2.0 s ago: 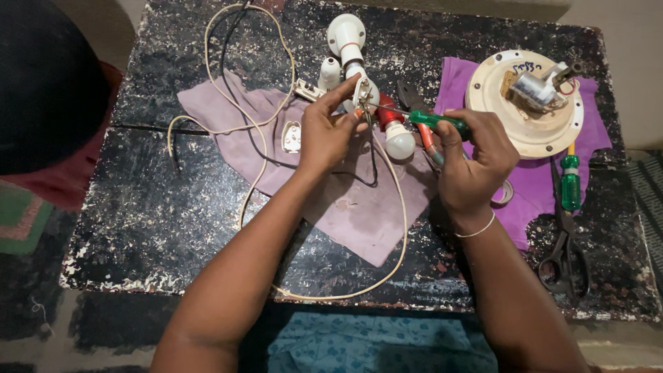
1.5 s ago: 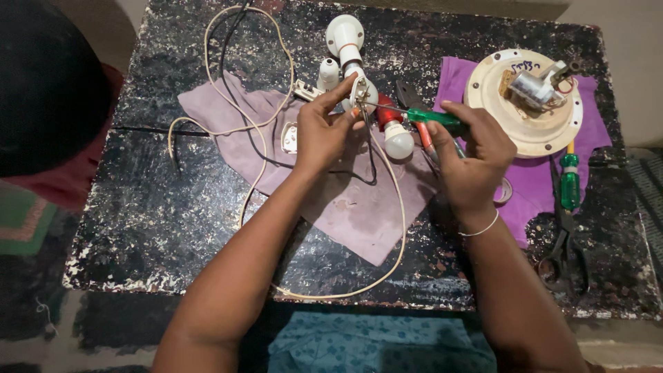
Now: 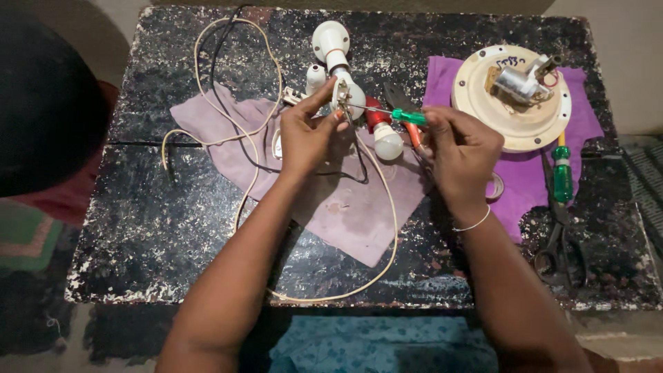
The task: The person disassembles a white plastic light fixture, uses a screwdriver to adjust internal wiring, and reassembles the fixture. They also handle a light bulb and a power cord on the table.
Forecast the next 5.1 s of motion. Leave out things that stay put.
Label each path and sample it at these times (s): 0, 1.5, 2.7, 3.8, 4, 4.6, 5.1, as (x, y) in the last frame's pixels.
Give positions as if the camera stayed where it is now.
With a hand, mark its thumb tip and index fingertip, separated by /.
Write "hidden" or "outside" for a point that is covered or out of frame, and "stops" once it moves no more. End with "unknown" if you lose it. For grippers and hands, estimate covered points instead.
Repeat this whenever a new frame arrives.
white three-pin plug body with wires: (342, 95) (352, 100) (236, 64) (221, 62) (229, 71) (256, 98) (279, 121)
white plastic plug cover: (278, 144) (278, 144) (278, 144) (286, 150) (303, 134) (358, 79) (361, 80)
green-handled screwdriver with bare metal shaft: (402, 116) (387, 139) (410, 141) (397, 163) stops
left hand: (341, 114)/(333, 79) (349, 124)/(345, 89) (228, 78)/(226, 63) (213, 73)/(227, 56) (216, 78)/(231, 59) (342, 120)/(322, 83) (432, 257)/(471, 224)
right hand: (429, 114)/(425, 109) (411, 119)/(400, 127) (407, 145)/(423, 137) (275, 171)/(258, 161) (312, 131)/(302, 111) (379, 80)/(365, 64) (380, 82)/(371, 60)

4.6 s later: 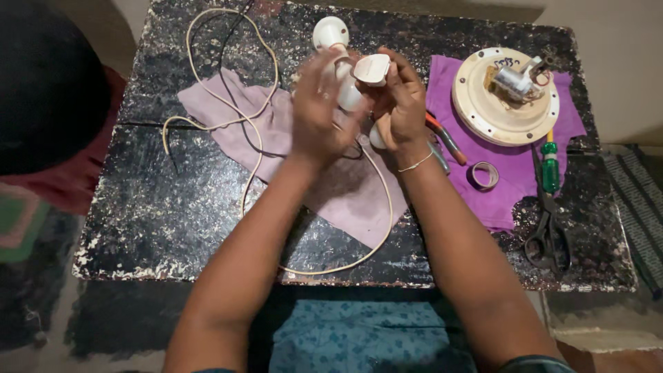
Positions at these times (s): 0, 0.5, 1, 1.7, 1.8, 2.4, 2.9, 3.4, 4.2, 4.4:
white three-pin plug body with wires: (278, 80) (300, 103) (300, 103) (306, 78) (310, 73) (336, 68) (334, 69) (340, 72) (351, 84) (347, 83)
white plastic plug cover: (372, 68) (374, 70) (390, 57) (361, 79) (359, 78) (360, 70) (359, 64) (353, 86) (370, 73) (358, 78)
left hand: (364, 101)/(348, 64) (445, 234)/(481, 203) (273, 62)/(272, 48) (311, 68)/(303, 65) (312, 66)/(307, 59) (323, 76)/(323, 38) (325, 74)/(329, 48) (331, 80)/(334, 60) (345, 92)/(351, 67) (343, 91)/(347, 65)
right hand: (396, 66)/(383, 51) (397, 69)/(388, 48) (399, 60)/(399, 41) (350, 90)/(368, 84) (350, 88)/(366, 83) (357, 84)/(374, 45) (376, 74)/(378, 47) (367, 75)/(368, 63) (373, 80)/(380, 61) (363, 78)/(367, 62)

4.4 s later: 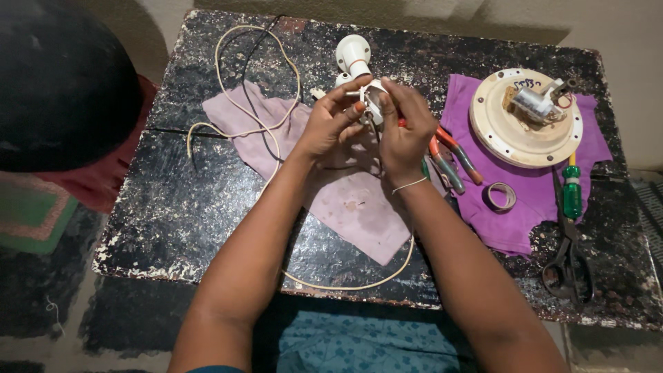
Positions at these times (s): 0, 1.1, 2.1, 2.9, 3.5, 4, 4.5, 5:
white three-pin plug body with wires: (366, 99) (357, 88) (352, 91) (366, 90) (359, 88) (340, 86) (358, 96) (383, 112)
white plastic plug cover: (377, 95) (366, 91) (359, 91) (379, 86) (366, 85) (336, 83) (352, 94) (385, 103)
small metal screw: (362, 203) (362, 203) (362, 203) (362, 203) (362, 203) (362, 203) (376, 160) (393, 108)
left hand: (361, 107)/(367, 82) (352, 96)/(359, 79) (347, 90)/(353, 78) (349, 87)/(362, 77) (336, 85)/(351, 87) (324, 86)/(341, 79) (349, 92)/(358, 92) (378, 109)/(383, 101)
right hand: (381, 95)/(385, 80) (364, 106)/(372, 84) (367, 105)/(365, 89) (374, 103)/(383, 86) (388, 94)/(387, 83) (378, 167)/(372, 157) (370, 196)/(370, 192) (403, 128)/(399, 107)

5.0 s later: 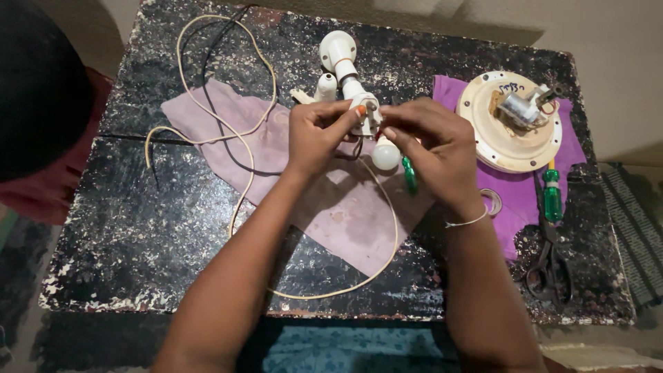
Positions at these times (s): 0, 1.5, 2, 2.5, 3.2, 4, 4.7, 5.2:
white three-pin plug body with wires: (364, 115) (379, 128) (359, 116) (364, 118) (362, 114) (362, 112) (364, 115) (368, 117)
white plastic plug cover: (366, 106) (375, 120) (356, 114) (360, 115) (357, 111) (358, 110) (360, 112) (364, 113)
green-handled screwdriver with bare metal shaft: (409, 172) (409, 172) (409, 172) (407, 160) (475, 101) (409, 113) (403, 113) (411, 112)
left hand: (358, 111)/(363, 103) (377, 121)/(378, 117) (348, 108)/(352, 120) (354, 109)/(360, 115) (352, 107)/(360, 114) (349, 104)/(356, 111) (352, 107)/(359, 113) (359, 110)/(364, 112)
right hand: (388, 136)/(385, 114) (389, 127)/(396, 121) (468, 107)/(471, 105) (408, 176)/(421, 167) (474, 104)/(495, 89) (425, 129)/(449, 108) (421, 130)/(440, 107) (415, 125)/(455, 103)

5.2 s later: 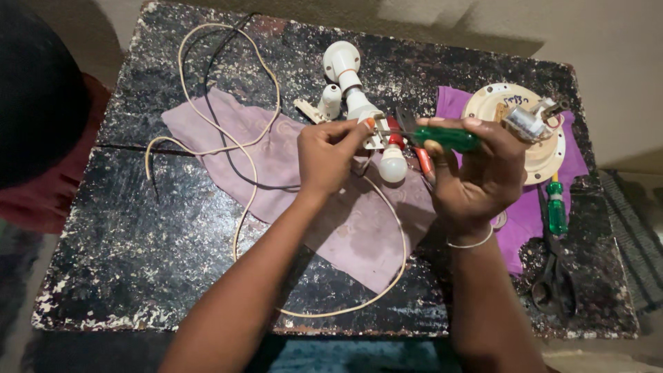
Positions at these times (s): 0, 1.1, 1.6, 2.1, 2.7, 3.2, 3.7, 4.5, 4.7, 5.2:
white three-pin plug body with wires: (375, 131) (371, 129) (370, 130) (364, 126) (368, 123) (381, 120) (390, 123) (371, 115) stops
white plastic plug cover: (371, 126) (367, 125) (366, 125) (360, 122) (377, 118) (383, 108) (389, 112) (361, 111) stops
green-handled screwdriver with bare metal shaft: (433, 136) (443, 138) (453, 139) (492, 148) (420, 150) (429, 150) (433, 145) (441, 147) (477, 134) (471, 148)
left hand: (366, 124)/(370, 124) (361, 120)/(367, 125) (362, 121)/(363, 124) (352, 119)/(358, 125) (351, 120)/(363, 113) (364, 127)/(375, 109) (373, 132)/(375, 103) (367, 135)/(357, 95) (360, 127)/(347, 93) (363, 131)/(352, 96)
right hand: (427, 142)/(470, 122) (442, 129)/(469, 116) (443, 123)/(467, 114) (482, 139)/(501, 123) (381, 146)/(383, 123) (392, 140)/(395, 119) (400, 139)/(403, 113) (421, 139)/(424, 90) (463, 121)/(494, 84) (454, 148)/(487, 142)

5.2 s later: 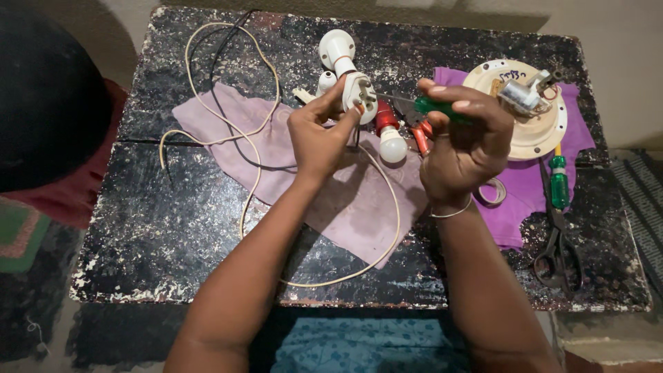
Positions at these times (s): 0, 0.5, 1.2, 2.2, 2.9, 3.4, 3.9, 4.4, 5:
white three-pin plug body with wires: (359, 96) (360, 94) (358, 94) (353, 93) (354, 95) (348, 94) stops
green-handled screwdriver with bare metal shaft: (431, 106) (431, 108) (431, 108) (409, 102) (412, 107) (409, 104) (411, 104) (415, 94) (411, 95)
left hand: (357, 111)/(345, 78) (358, 111)/(344, 78) (357, 111)/(341, 78) (354, 108)/(337, 76) (355, 112)/(338, 80) (351, 109)/(332, 81) stops
right hand: (432, 114)/(463, 107) (425, 105)/(461, 100) (426, 104)/(463, 99) (416, 108)/(440, 71) (409, 103)/(432, 86) (412, 100)/(428, 84) (416, 97)/(435, 85) (430, 92)/(443, 65) (424, 101)/(444, 69)

